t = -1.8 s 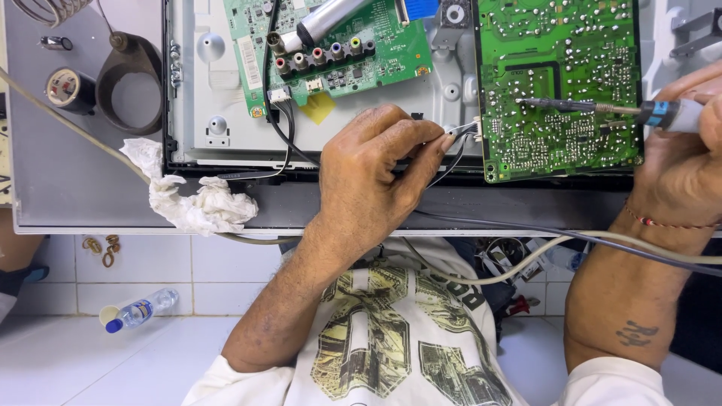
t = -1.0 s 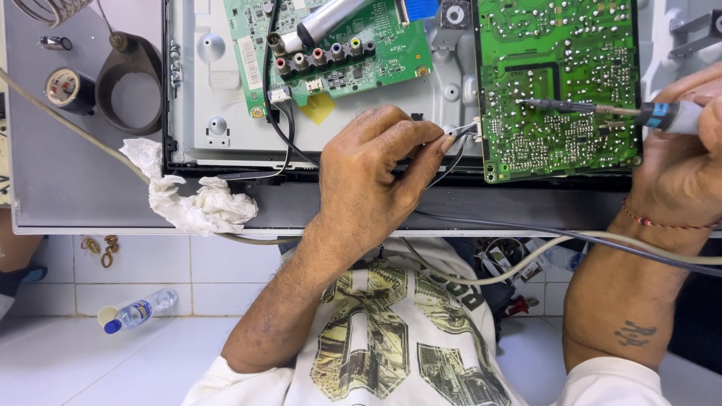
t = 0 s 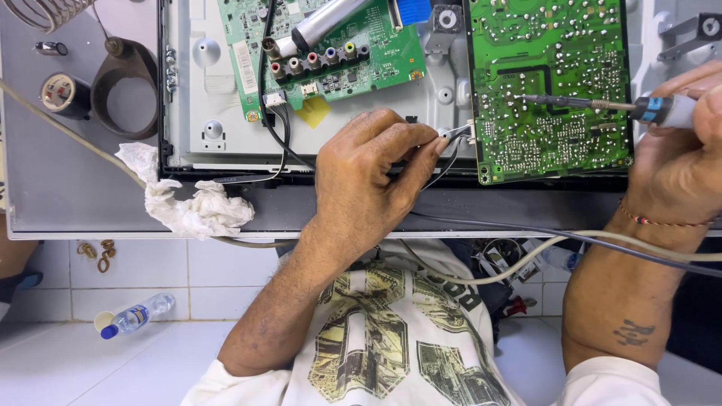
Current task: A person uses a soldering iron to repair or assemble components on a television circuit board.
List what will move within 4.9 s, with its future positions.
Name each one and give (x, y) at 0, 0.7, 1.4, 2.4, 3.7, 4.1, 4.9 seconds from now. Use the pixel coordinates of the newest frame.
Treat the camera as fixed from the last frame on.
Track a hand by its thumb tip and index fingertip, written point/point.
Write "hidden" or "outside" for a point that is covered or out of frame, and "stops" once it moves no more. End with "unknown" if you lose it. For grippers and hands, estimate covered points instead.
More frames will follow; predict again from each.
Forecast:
soldering iron with grey and blue handle: (632, 107) (630, 107) (632, 107) (645, 107) (637, 91) (629, 96) (624, 96)
right hand: (700, 99)/(682, 103) (700, 96)/(682, 108) (700, 97)/(680, 109) (718, 98)/(701, 102) (706, 86)/(687, 84) (690, 87)/(676, 96) (678, 99)/(680, 96)

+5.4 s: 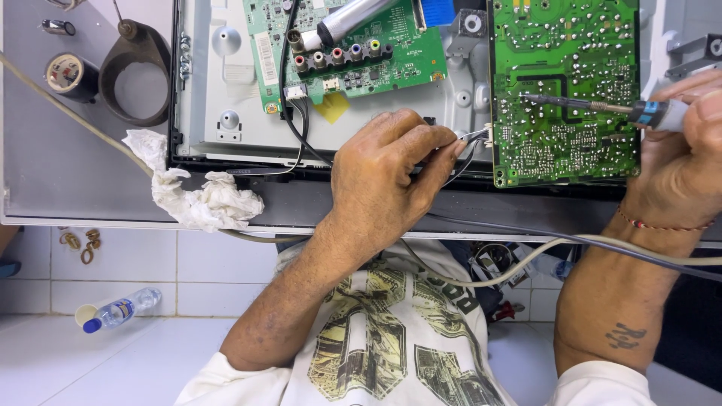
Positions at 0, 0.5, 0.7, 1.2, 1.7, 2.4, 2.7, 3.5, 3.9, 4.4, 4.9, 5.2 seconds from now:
thin solder wire: (473, 133) (492, 115) (508, 102) (510, 97) (515, 94) (506, 96) (483, 117) (468, 122) (499, 104) (514, 98) stops
left hand: (460, 144)/(447, 143) (480, 124)/(467, 129) (497, 108)/(481, 115) (498, 103)/(479, 115) (497, 99)/(472, 115) (493, 101)/(475, 111) (471, 128)/(457, 134) (454, 132)/(443, 141) (488, 111)/(471, 120) (499, 104)/(484, 112) (498, 104)/(478, 119) (497, 106)/(478, 119)

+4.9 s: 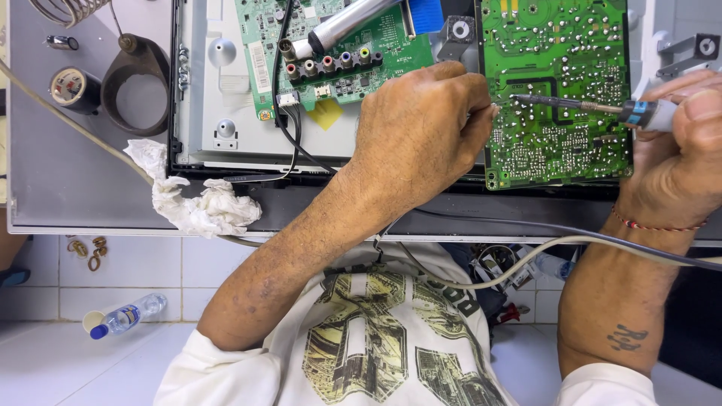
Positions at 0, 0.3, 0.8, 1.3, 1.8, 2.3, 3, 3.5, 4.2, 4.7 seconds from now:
soldering iron with grey and blue handle: (619, 111) (620, 110) (622, 111) (642, 104) (635, 106) (620, 109) (616, 109) (616, 107) (617, 108) (646, 101)
thin solder wire: (503, 101) (504, 102) (504, 99) (468, 126) (462, 134) (506, 99) (505, 99) (503, 98) (503, 97) (479, 139)
left hand: (486, 108)/(468, 123) (486, 109)/(468, 123) (486, 105)/(469, 116) (455, 135)/(444, 141) (448, 142)/(439, 147) (490, 109)/(474, 121) (489, 106)/(473, 120) (489, 105)/(473, 121) (489, 103)/(471, 117) (463, 151)/(454, 150)
right hand: (682, 108)/(675, 104) (678, 109)/(674, 112) (676, 115)/(678, 119) (707, 106)/(689, 102) (700, 100)/(685, 104) (680, 105)/(669, 109) (670, 108)/(664, 112) (670, 106)/(663, 109) (671, 112)/(671, 105) (709, 101)/(696, 98)

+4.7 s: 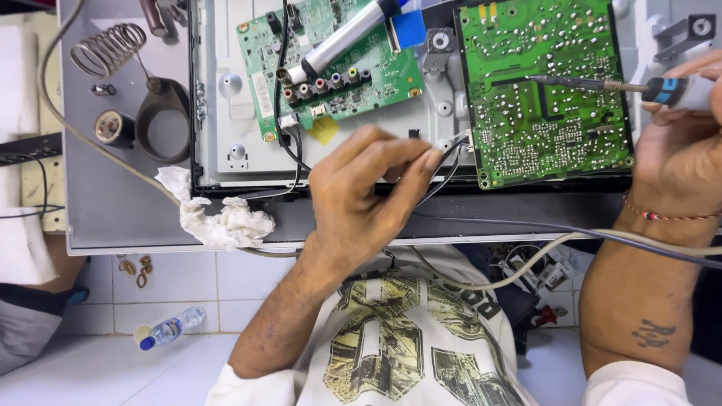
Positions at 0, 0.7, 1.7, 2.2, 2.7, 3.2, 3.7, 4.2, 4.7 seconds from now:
soldering iron with grey and blue handle: (644, 88) (649, 102) (634, 103) stops
thin solder wire: (450, 144) (403, 170) (525, 82) (523, 86) (518, 87) stops
left hand: (436, 157)/(429, 156) (394, 177)/(386, 174) (510, 78)/(496, 82) (511, 81)/(489, 84) (503, 82)/(478, 91) (480, 78)/(474, 95) (498, 79)/(477, 92) (484, 80)/(479, 94) (489, 78)/(479, 93)
right hand: (710, 83)/(697, 80) (713, 99)/(707, 100) (696, 101)/(688, 117) (691, 105)/(692, 125) (696, 98)/(682, 111) (696, 97)/(675, 94) (696, 92)/(676, 104) (698, 95)/(684, 108) (695, 99)/(688, 110)

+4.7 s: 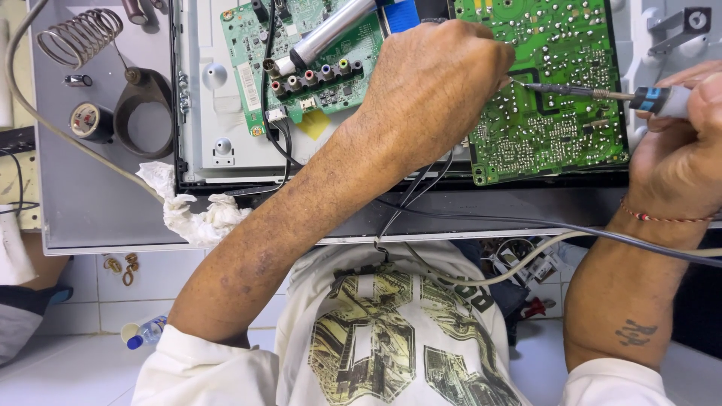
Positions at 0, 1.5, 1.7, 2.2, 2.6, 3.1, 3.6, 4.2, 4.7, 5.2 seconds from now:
soldering iron with grey and blue handle: (632, 97) (633, 96) (632, 96) (632, 96) (633, 96) (632, 96) (646, 97) (646, 113) (643, 116) (638, 118)
thin solder wire: (516, 81) (517, 80) (516, 82) (516, 80) (514, 77) (492, 90) (463, 111) (492, 128) (527, 110) (527, 106)
left hand: (486, 70)/(476, 86) (464, 75)/(478, 82) (464, 76)/(476, 83) (460, 76)/(478, 82) (459, 76)/(471, 84) (474, 84)/(457, 97) (449, 117)/(440, 116) (480, 133)/(468, 135) (510, 104)/(482, 124) (490, 109)/(486, 127)
right hand: (692, 93)/(684, 105) (691, 92)/(680, 114) (691, 93)/(680, 116) (689, 98)/(687, 116) (691, 96)/(686, 109) (693, 90)/(681, 107) (711, 89)/(686, 100) (706, 108)/(695, 108) (706, 110)/(693, 114) (701, 114)/(686, 118)

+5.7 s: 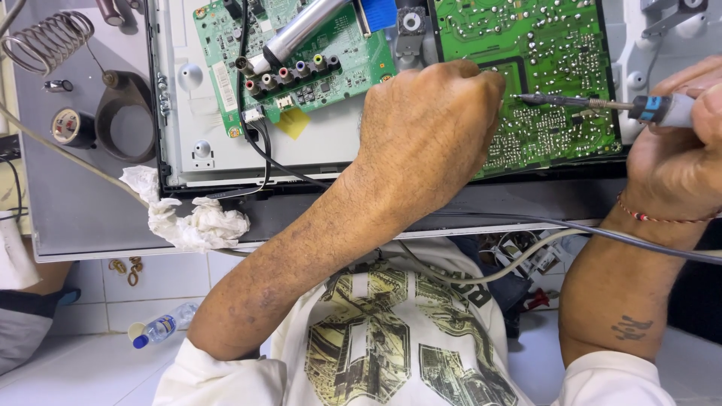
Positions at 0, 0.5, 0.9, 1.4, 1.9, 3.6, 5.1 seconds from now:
soldering iron with grey and blue handle: (631, 107) (628, 107) (628, 107) (628, 106) (628, 107) (658, 110) (631, 114)
thin solder wire: (509, 98) (506, 99) (507, 99) (507, 98) (508, 99) (400, 130) (400, 133)
left hand: (466, 109)/(470, 119) (463, 111)/(470, 120) (468, 108)/(469, 118) (470, 106)/(472, 119) (469, 107)/(471, 115) (387, 136)/(384, 137) (387, 138)/(383, 145)
right hand: (694, 100)/(678, 116) (693, 100)/(679, 113) (693, 99)/(684, 115) (689, 104)/(686, 117) (691, 103)/(689, 115) (720, 120)/(681, 140) (689, 118)/(682, 121)

